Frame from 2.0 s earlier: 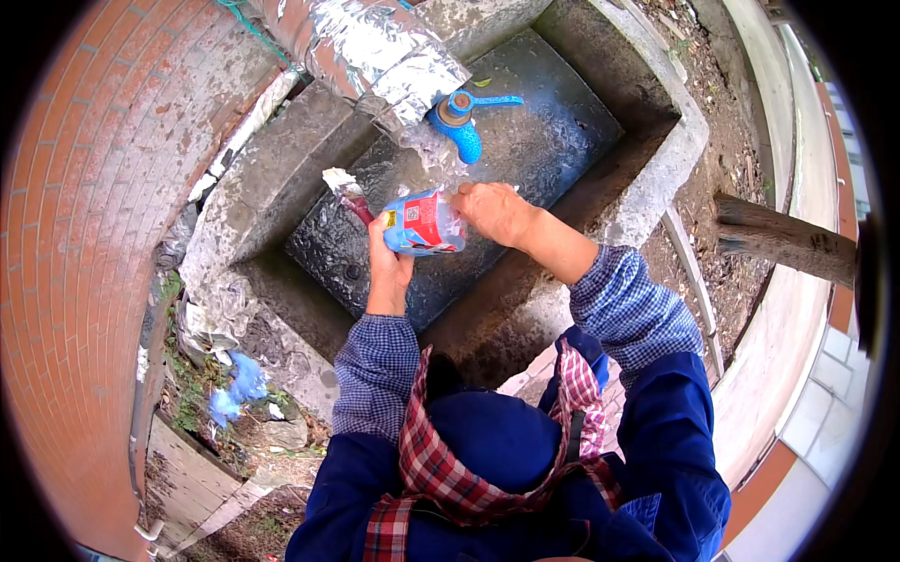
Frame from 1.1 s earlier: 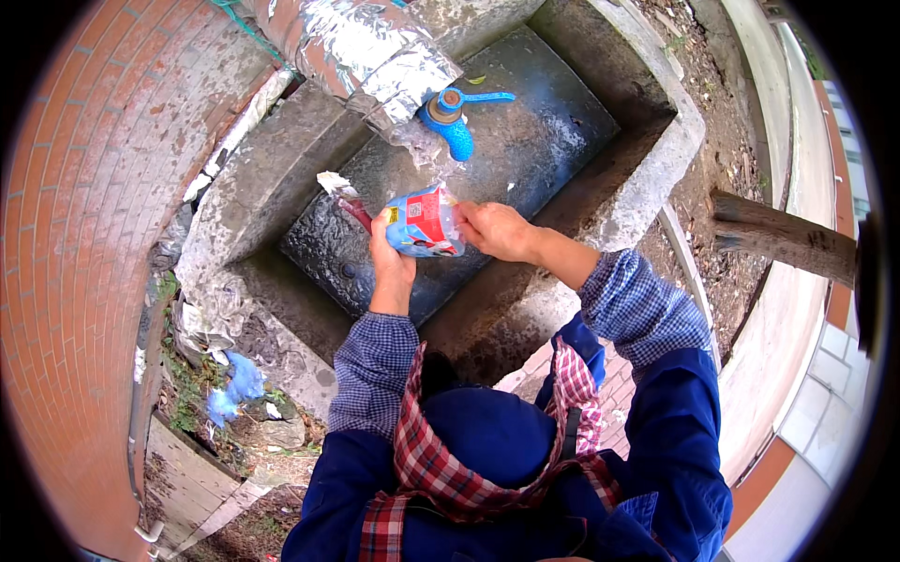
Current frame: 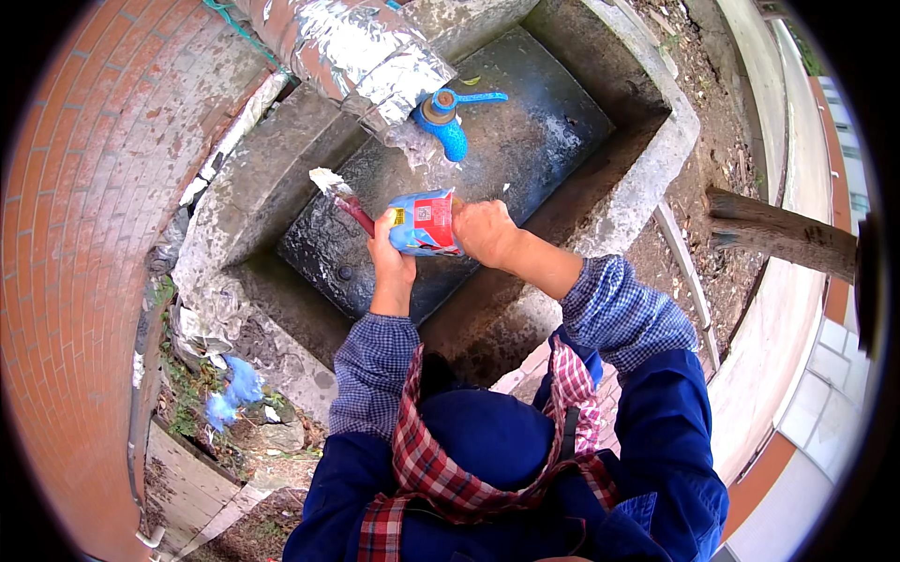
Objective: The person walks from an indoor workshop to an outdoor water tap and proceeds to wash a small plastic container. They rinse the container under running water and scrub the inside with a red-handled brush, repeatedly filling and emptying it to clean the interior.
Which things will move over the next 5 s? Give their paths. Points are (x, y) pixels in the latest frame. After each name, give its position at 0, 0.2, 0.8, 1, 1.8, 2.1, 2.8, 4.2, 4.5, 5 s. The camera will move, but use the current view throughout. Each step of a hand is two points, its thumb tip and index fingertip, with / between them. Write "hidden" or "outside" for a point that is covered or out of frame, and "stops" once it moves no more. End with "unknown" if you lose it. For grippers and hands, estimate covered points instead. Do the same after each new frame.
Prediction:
small plastic container with red and blue label: (425, 225) (425, 231) (428, 227) (428, 225) (430, 231) (424, 224) (434, 235) (422, 221) (416, 210) (414, 205)
red-handled brush: (345, 201) (348, 203) (358, 193) (359, 193) (363, 197) (358, 193) (373, 189) (367, 180) stops
left hand: (384, 211)/(397, 207) (385, 215)/(399, 209) (389, 209)/(405, 205) (392, 207)/(406, 204) (395, 209)/(409, 206) (387, 206)/(403, 202) (400, 206)/(418, 204) (391, 194)/(411, 193) (385, 183)/(407, 180) (378, 183)/(403, 177)
right hand: (464, 231)/(466, 226) (464, 241)/(464, 228) (465, 236)/(465, 226) (473, 245)/(468, 231) (472, 247)/(466, 234) (468, 241)/(462, 230) (471, 254)/(467, 244) (457, 246)/(454, 238) (448, 226)/(448, 227) (437, 206)/(439, 210)

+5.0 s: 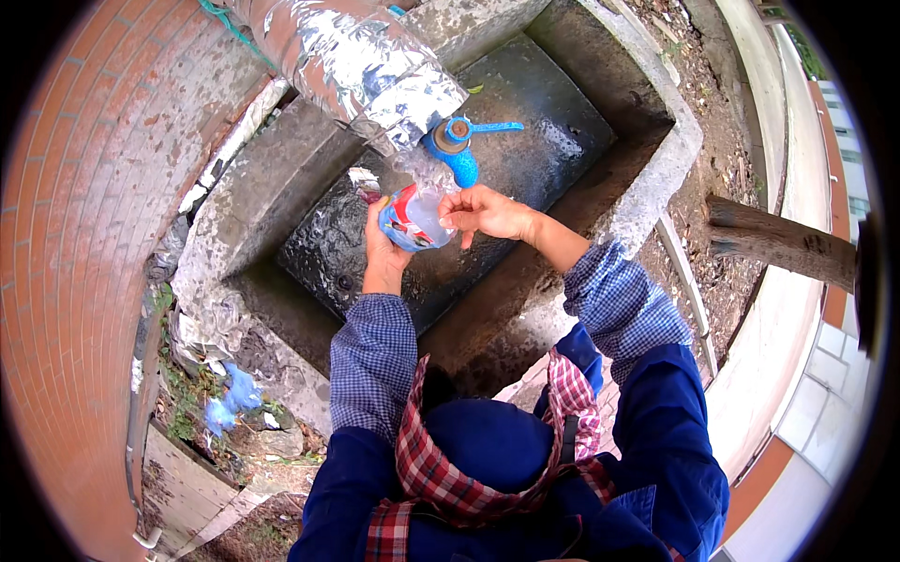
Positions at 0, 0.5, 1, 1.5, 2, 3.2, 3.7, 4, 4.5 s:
red-handled brush: (367, 187) (369, 194) (360, 208) (352, 223) (334, 216) (347, 225) (348, 232) (348, 228) (355, 234)
left hand: (381, 197)/(406, 190) (387, 201)/(410, 199) (375, 210)/(401, 202) (368, 219)/(393, 202) (370, 217)/(383, 210) (391, 215)/(402, 210) (395, 211)/(404, 214) (399, 212)/(401, 219) (380, 227)/(399, 216)
right hand: (441, 224)/(443, 227) (460, 247)/(450, 240) (451, 226)/(447, 220) (445, 201)/(443, 203) (448, 225)/(461, 213) (463, 193)/(457, 206) (460, 192)/(462, 208) (461, 197)/(463, 209) (459, 194)/(452, 200)

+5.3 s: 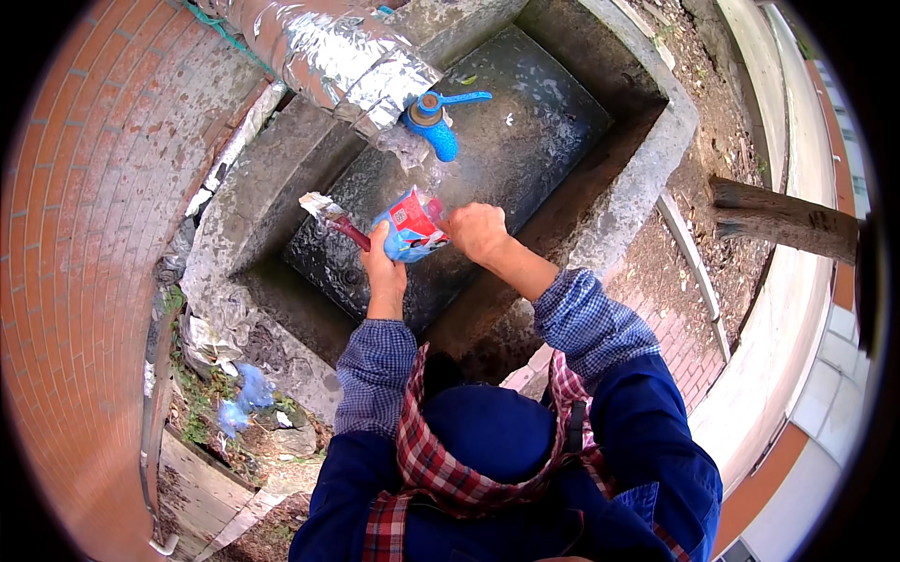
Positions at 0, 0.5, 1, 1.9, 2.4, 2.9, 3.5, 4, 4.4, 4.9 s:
small plastic container with red and blue label: (412, 226) (415, 209) (384, 220) (424, 227) (426, 224) (446, 225) (437, 234) (438, 213) (443, 199) (439, 207)
red-handled brush: (336, 219) (341, 215) (311, 236) (382, 204) (367, 206) (397, 200) (393, 198) (390, 186) (389, 180) (390, 192)
left hand: (374, 223)/(386, 215) (374, 211)/(391, 199) (348, 223)/(363, 211) (386, 221)/(425, 205) (372, 223)/(409, 203) (410, 212)/(437, 199) (403, 217)/(431, 202) (405, 203)/(426, 195) (412, 184)/(432, 177) (410, 194)/(429, 190)
right hand: (442, 223)/(461, 228) (454, 191)/(467, 207) (540, 161)/(545, 170) (505, 156)/(505, 136) (459, 210)/(463, 197) (465, 210)/(473, 170) (443, 196)/(442, 178) (422, 188)/(411, 195) (435, 174)/(422, 178) (425, 190)/(417, 194)

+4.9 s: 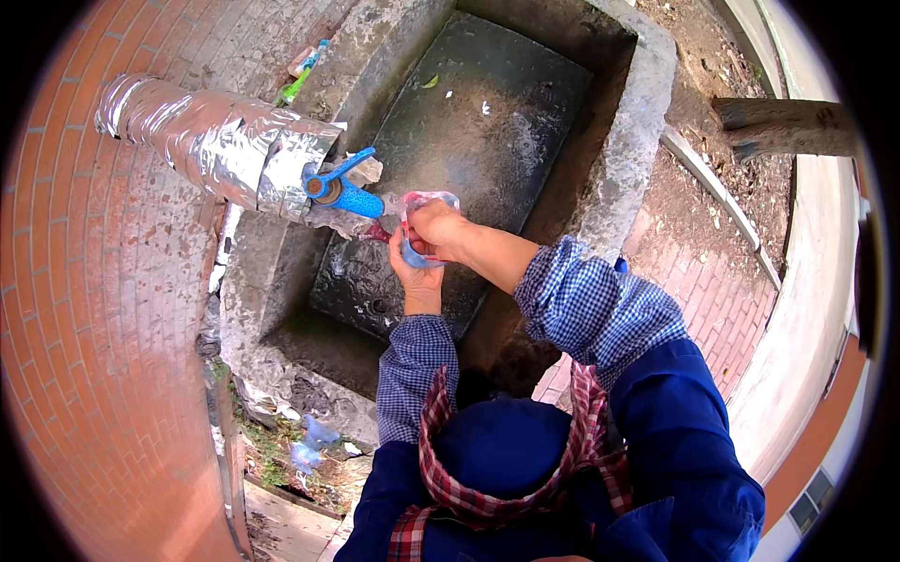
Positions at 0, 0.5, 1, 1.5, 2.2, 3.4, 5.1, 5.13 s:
small plastic container with red and blue label: (426, 230) (420, 236) (418, 241) (415, 241) (406, 247) (410, 246) (418, 237) (416, 237)
red-handled brush: (374, 230) (371, 235) (364, 240) (346, 240) (337, 251) (346, 248) (355, 236) (355, 237)
left hand: (394, 226)/(411, 217) (390, 234)/(407, 221) (389, 241)/(406, 223) (379, 239)/(398, 221) (371, 247)/(389, 226) (375, 246)/(397, 225) (380, 235)/(399, 223) (379, 236)/(398, 225)
right hand: (407, 218)/(400, 225) (404, 218)/(396, 223) (403, 220)/(396, 226) (398, 218)/(388, 226) (392, 222)/(383, 228) (390, 233)/(383, 239) (400, 228)/(396, 236) (398, 229)/(395, 238)

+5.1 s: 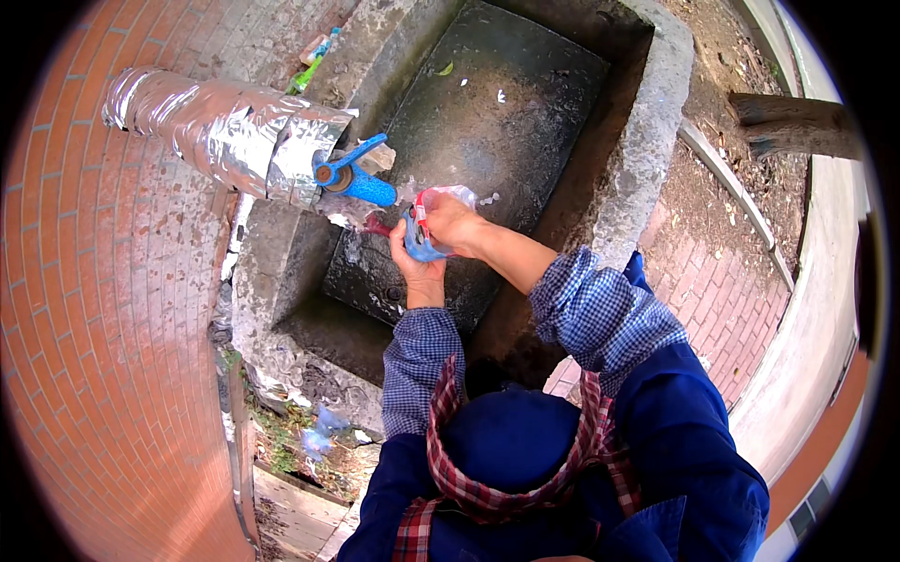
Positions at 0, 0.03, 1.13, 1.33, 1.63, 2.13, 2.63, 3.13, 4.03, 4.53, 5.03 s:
small plastic container with red and blue label: (432, 225) (430, 225) (421, 230) (417, 232) (426, 232) (442, 240) (441, 236) (424, 239) (442, 239) stops
red-handled brush: (368, 223) (368, 224) (351, 241) (351, 248) (354, 249) (370, 246) (363, 251) (357, 259) (367, 247) (360, 253) (360, 253)
left hand: (394, 223)/(413, 211) (392, 224)/(412, 213) (388, 230)/(408, 210) (380, 236)/(395, 214) (385, 239)/(397, 220) (405, 238)/(419, 223) (401, 232)/(412, 221) (389, 244)/(402, 227) (404, 238)/(417, 221) (398, 241)/(411, 227) (403, 242)/(414, 228)
right hand: (413, 216)/(410, 224) (412, 217)/(409, 226) (418, 199)/(414, 203) (434, 196)/(430, 200) (445, 163)/(432, 150) (442, 216)/(445, 207) (440, 209)/(441, 206) (439, 172)/(440, 170) (441, 213)/(442, 207) (443, 220)/(450, 214) (442, 211)/(447, 210)

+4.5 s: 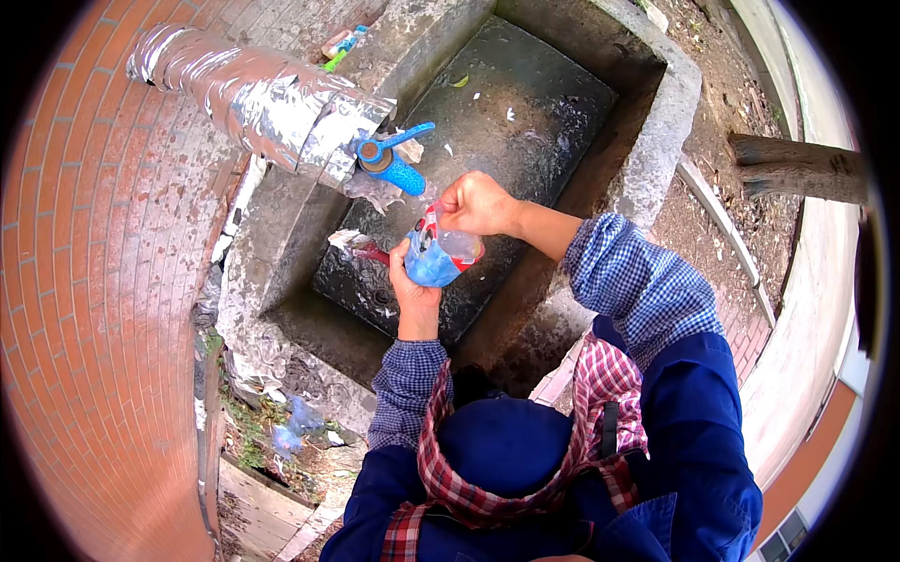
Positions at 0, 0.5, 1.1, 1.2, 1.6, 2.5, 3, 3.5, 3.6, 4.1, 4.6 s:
red-handled brush: (361, 249) (362, 248) (360, 237) (362, 234) (358, 242) (353, 248) (342, 254) (342, 250) (343, 249) (345, 243) (385, 225)
left hand: (400, 241)/(415, 229) (406, 242)/(418, 230) (403, 233)/(418, 227) (406, 233)/(420, 227) (401, 240)/(415, 229) (397, 238)/(410, 226) (399, 236)/(397, 239) (400, 234)/(399, 236) (402, 234)/(400, 239) (409, 247)/(400, 257) (435, 246)/(412, 256)
right hand: (450, 224)/(456, 220) (449, 216)/(454, 216) (460, 231)/(472, 232) (462, 233)/(476, 236) (451, 222)/(470, 223) (434, 206)/(450, 212) (445, 223)/(459, 238) (454, 235)/(456, 232) (455, 235)/(456, 231) (441, 206)/(443, 211) (431, 236)/(438, 238)

